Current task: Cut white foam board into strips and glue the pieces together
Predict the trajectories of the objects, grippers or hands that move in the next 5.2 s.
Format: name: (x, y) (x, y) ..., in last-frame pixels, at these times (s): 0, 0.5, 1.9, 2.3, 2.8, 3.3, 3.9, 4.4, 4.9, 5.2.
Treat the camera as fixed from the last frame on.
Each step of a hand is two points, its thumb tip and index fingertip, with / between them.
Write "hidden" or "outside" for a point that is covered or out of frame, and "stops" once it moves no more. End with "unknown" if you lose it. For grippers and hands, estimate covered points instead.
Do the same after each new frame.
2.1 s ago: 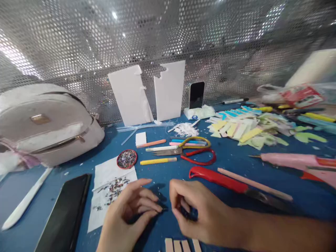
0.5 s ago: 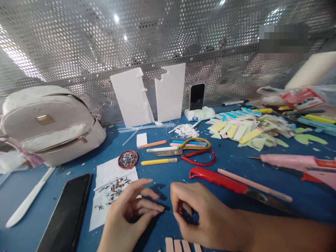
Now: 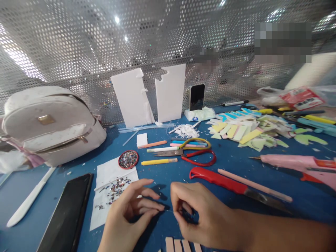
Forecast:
pink segmented foam fish: (182, 246) (182, 246) (182, 246) (182, 246) (180, 250) (179, 237) (177, 233) stops
string of small beads: (167, 209) (169, 210) (174, 223) (198, 220) (209, 224) hidden hidden hidden outside outside
left hand: (154, 206)/(150, 182) (155, 208)/(154, 186) (161, 212)/(166, 184) (158, 238)/(169, 226) outside (168, 243)/(162, 228) (171, 224)/(166, 211) (169, 221)/(166, 210) stops
right hand: (182, 211)/(179, 214) (181, 212)/(177, 213) (177, 215)/(177, 219) (190, 181)/(190, 178) (202, 176)/(200, 172) unknown

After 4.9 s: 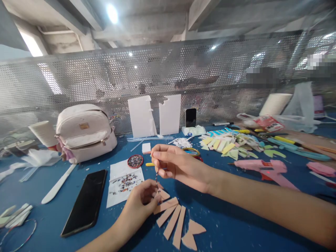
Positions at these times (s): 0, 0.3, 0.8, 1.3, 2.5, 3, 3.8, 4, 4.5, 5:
string of small beads: (156, 182) (159, 183) (155, 187) (157, 185) (157, 186) (161, 180) (167, 180) (171, 182) (183, 183) hidden
left hand: (165, 195)/(163, 192) (165, 195)/(163, 191) (165, 196)/(163, 192) (164, 197)/(163, 192) (164, 196)/(163, 192) (165, 196)/(163, 191) (160, 190)/(167, 188) (156, 189)/(165, 191) (158, 190)/(164, 195) (163, 185)/(164, 189)
right hand: (152, 154)/(155, 157) (153, 154)/(156, 158) (148, 158)/(152, 162) (152, 157)/(153, 159) (152, 157)/(152, 158) (158, 151)/(158, 154) (162, 150)/(164, 154) (165, 152)/(168, 156) (177, 159)/(179, 162) (175, 191)/(176, 193)

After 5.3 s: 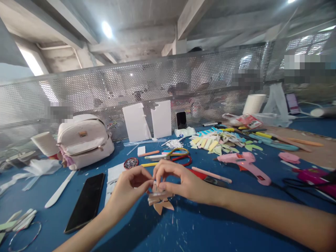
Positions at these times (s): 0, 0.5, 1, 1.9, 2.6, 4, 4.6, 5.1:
pink segmented foam fish: (160, 199) (160, 198) (157, 192) (157, 189) stops
string of small beads: hidden hidden hidden (163, 167) (156, 162) (156, 159) hidden hidden
left hand: (154, 182)/(152, 184) (153, 174)/(148, 178) (151, 169)/(146, 175) (150, 179)/(146, 179) (150, 165)/(153, 160) (157, 157)/(160, 162) stops
right hand: (158, 187)/(159, 187) (157, 184)/(158, 184) (157, 183)/(158, 183) (156, 152)/(159, 155) (150, 144)/(153, 147) (151, 144)/(152, 148) (153, 147)/(152, 153) (150, 151)/(154, 152)

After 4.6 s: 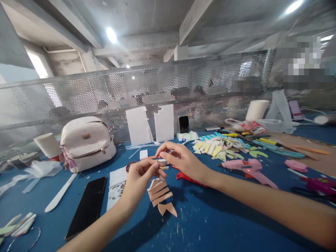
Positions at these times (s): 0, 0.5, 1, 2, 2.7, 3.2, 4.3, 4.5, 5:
pink segmented foam fish: (161, 195) (162, 195) (162, 193) (163, 195) (164, 197) (160, 186) (161, 185) (161, 184) (162, 182)
string of small beads: hidden hidden (162, 166) (171, 173) (172, 171) (172, 166) (163, 180) (164, 178) (166, 172)
left hand: (162, 161)/(164, 168) (162, 162)/(165, 165) (154, 182)/(158, 175) (169, 176)/(168, 174) (162, 181)/(166, 183) (153, 160)/(153, 164) (155, 159)/(153, 163) (156, 163)/(155, 166) (156, 164)/(157, 165)
right hand: (159, 152)/(157, 158) (156, 156)/(159, 157) (159, 153)/(164, 155) (163, 157)/(166, 160) (164, 155)/(167, 157) (163, 153)/(166, 154) (161, 173)/(162, 174) (161, 174)/(162, 174) (162, 166)/(163, 167)

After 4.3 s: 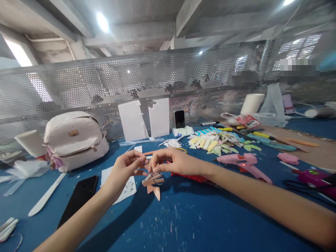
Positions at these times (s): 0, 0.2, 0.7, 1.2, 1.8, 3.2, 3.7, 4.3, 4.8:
string of small beads: (155, 178) (157, 176) (159, 170) (160, 170) (157, 176) (160, 166) (165, 155) (168, 160) (165, 160)
left hand: (147, 156)/(146, 160) (149, 160)/(148, 163) (148, 162)/(150, 162) (146, 160)/(150, 161) (144, 157)/(147, 149) (146, 156)/(148, 151) (145, 163)/(151, 161) (153, 161)/(154, 160) (154, 164)/(149, 169)
right hand: (154, 172)/(154, 173) (153, 172)/(154, 173) (154, 163)/(155, 164) (155, 163)/(156, 162) (154, 167)/(156, 167) (157, 155)/(160, 156) (171, 137)/(179, 140) (165, 139)/(169, 142) (164, 139)/(168, 142)

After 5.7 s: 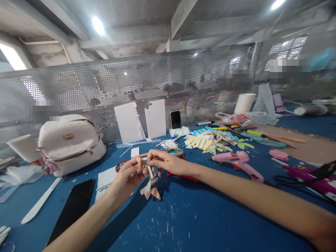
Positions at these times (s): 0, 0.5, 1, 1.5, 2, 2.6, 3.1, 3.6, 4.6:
pink segmented foam fish: (151, 185) (150, 182) (152, 180) (152, 181) (149, 181) (147, 180) (147, 191) stops
string of small beads: hidden hidden hidden hidden hidden (152, 167) (159, 168) (154, 174) (155, 171)
left hand: (146, 166)/(140, 169) (141, 163)/(136, 164) (140, 163)/(134, 165) (134, 163)/(130, 162) (133, 163)/(128, 162) (135, 156)/(132, 162) (144, 159)/(142, 153) (150, 168)/(145, 151) (153, 165)/(153, 172)
right hand: (147, 163)/(150, 165) (148, 164)/(150, 164) (150, 165)/(150, 167) (149, 167)/(150, 172) (150, 168)/(149, 172) (152, 157)/(152, 159) (150, 156)/(151, 157) (148, 165)/(146, 166) (149, 160)/(149, 161)

